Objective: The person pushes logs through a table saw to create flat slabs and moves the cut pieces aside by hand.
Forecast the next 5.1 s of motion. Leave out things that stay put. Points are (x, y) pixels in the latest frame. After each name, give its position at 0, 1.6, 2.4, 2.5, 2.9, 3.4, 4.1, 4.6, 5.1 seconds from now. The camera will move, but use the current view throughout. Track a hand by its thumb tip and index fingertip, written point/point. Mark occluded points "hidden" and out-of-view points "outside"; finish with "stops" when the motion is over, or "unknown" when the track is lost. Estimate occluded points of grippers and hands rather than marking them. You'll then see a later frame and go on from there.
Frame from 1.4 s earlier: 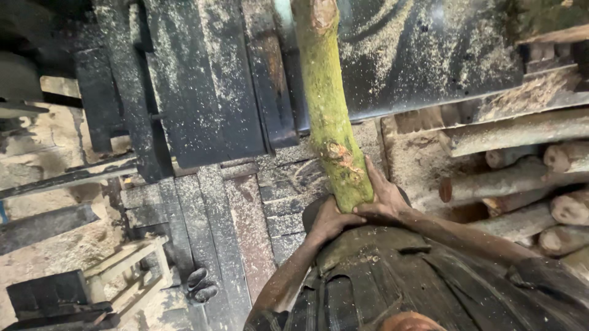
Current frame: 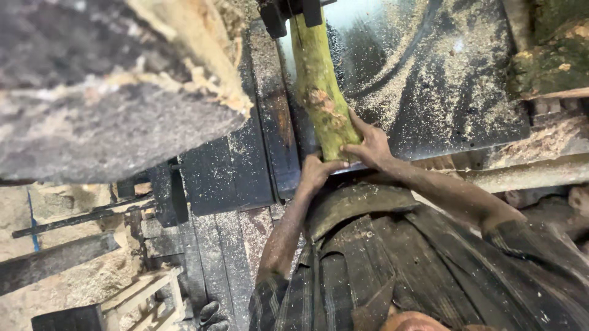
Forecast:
slim green log: (319, 83) outside (365, 169) (363, 179) (345, 185) (353, 180) (346, 160) (340, 141) (332, 99)
left hand: (344, 165)/(336, 158) (240, 159)/(223, 154) (380, 280)/(353, 227) (378, 307)/(349, 250) (371, 315)/(343, 258) (374, 315)/(348, 263) (362, 256)/(341, 221) (348, 196)/(330, 169) (337, 128)/(318, 112)
right hand: (345, 149)/(354, 107) outside (378, 263)/(395, 213) (377, 292)/(396, 236) (373, 297)/(387, 241) (375, 301)/(391, 241) (362, 241)/(378, 189) (352, 184)/(366, 139) (345, 90)/(350, 73)

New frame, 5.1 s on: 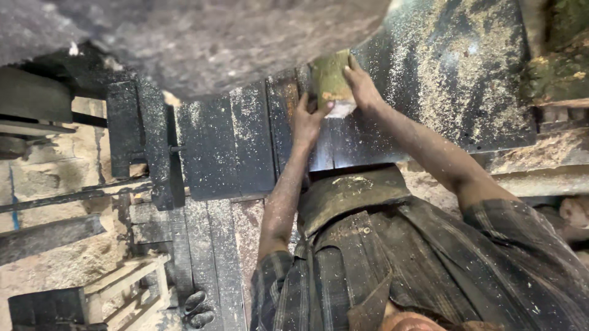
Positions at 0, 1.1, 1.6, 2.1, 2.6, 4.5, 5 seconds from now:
slim green log: (331, 78) (377, 30) (366, 159) (333, 171) (334, 160) hidden hidden
narrow dark spacer board with a brown stain: (283, 120) (283, 120) (283, 120) (283, 120) (283, 120) (283, 120) (298, 117)
thin dark wooden strip: hidden (268, 113) (268, 113) (268, 113) (268, 113) (271, 143) (252, 101)
left hand: (334, 107)/(316, 91) (262, 148)/(241, 140) (354, 229)/(364, 223) (316, 248)/(335, 240) (320, 245)/(321, 231) (270, 203)/(270, 203) (270, 155)/(251, 142)
right hand: (345, 69)/(351, 53) (409, 31)/(416, 23) (358, 234)/(380, 184) (328, 251)/(348, 201) (330, 237)/(352, 189) (571, 94)/outside (301, 126)/(313, 106)

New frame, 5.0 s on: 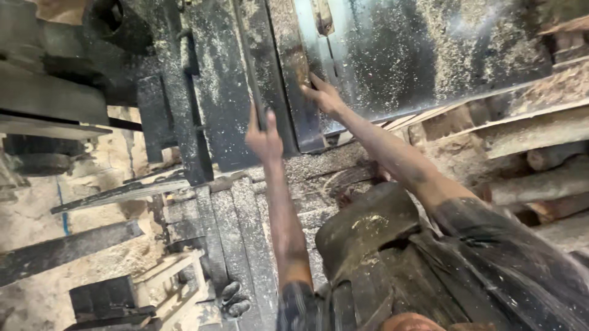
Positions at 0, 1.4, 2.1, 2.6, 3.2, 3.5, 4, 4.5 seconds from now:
thick mossy log with rough bark: hidden outside (507, 129) (391, 141) (393, 192) (383, 204) (383, 203) (384, 195)
narrow dark spacer board with a brown stain: (296, 74) (318, 138) stops
left hand: (272, 113)/(253, 105) (558, 41)/(509, 33) (445, 190)/(442, 186) (370, 196)/(389, 192) (376, 256)/(382, 245) (370, 262)/(404, 253) (364, 256)/(396, 248) (363, 255)/(386, 244)
right hand: (301, 87)/(312, 69) outside/(575, 73) (551, 217)/(538, 207) (440, 203)/(432, 185) (444, 279)/(453, 256) (446, 303)/(463, 269) (440, 309)/(444, 253) (444, 308)/(443, 251)

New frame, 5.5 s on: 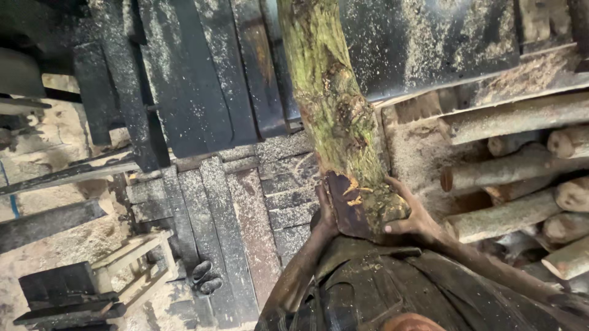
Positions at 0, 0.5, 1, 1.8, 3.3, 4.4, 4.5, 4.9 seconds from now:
thick mossy log with rough bark: (336, 115) (335, 94) (334, 78) (325, 40) outside (453, 2) (469, 17) (420, 77)
left hand: (317, 183)/(344, 177) (313, 162)/(338, 153) (313, 147)/(333, 134) (330, 101)/(328, 95) (262, 100)/(233, 89) (366, 129)/(370, 129) (382, 111)/(388, 116) (378, 111)/(389, 108)
right hand: (387, 231)/(387, 178) (384, 208)/(382, 160) (385, 183)/(381, 133) (367, 110)/(360, 70) outside outside (526, 19)/outside (434, 111)/(460, 83)

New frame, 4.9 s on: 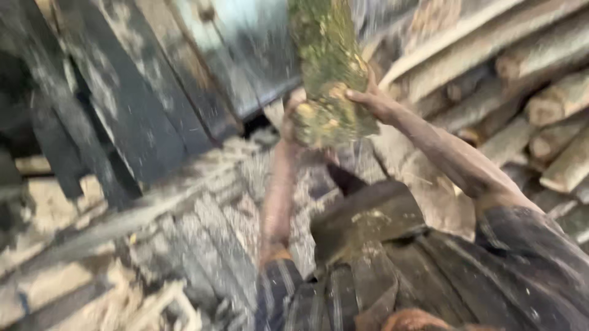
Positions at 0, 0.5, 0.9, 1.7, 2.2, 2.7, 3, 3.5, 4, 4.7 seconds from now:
thick mossy log with rough bark: (329, 69) (315, 162) (305, 164) (303, 146) (298, 133) (284, 113) (273, 97) (263, 68) (246, 37) (231, 10)
left hand: (298, 109)/(311, 104) (321, 246)/(324, 227) (330, 266)/(315, 232) (336, 253)/(312, 228) (326, 239)/(308, 217) (309, 211)/(292, 191) (297, 193)/(283, 175) (278, 154)/(268, 144) (228, 97)/(239, 91) (240, 152)/(239, 153)
right hand: (351, 97)/(371, 65) (358, 229)/(372, 175) (355, 235)/(370, 180) (355, 232)/(371, 175) (347, 218)/(364, 162) (334, 190)/(354, 143) (319, 171)/(339, 123) (305, 125)/(324, 89) (271, 57)/(291, 30) outside

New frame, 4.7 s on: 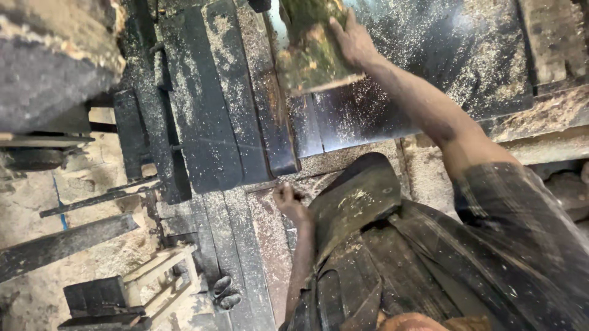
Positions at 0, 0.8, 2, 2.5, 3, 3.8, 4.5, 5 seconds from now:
thick mossy log with rough bark: (315, 46) hidden (389, 150) (348, 204) (341, 200) (337, 194) (322, 153) (306, 146)
narrow dark spacer board with a brown stain: (270, 97) (303, 166) (275, 134) stops
left hand: (288, 182)/(286, 181) (320, 241)/(306, 243) (368, 187)/(378, 179) (336, 298)/(350, 286) (331, 297)/(349, 283) (323, 290)/(344, 274) (307, 243)/(322, 229) (316, 244)/(291, 212)
right hand: (335, 22)/(350, 17) (308, 225)/(310, 183) (369, 140)/(408, 99) (345, 282)/(357, 231) (344, 281)/(352, 231) (339, 275)/(353, 222) (321, 225)/(335, 174) (340, 232)/(351, 167)

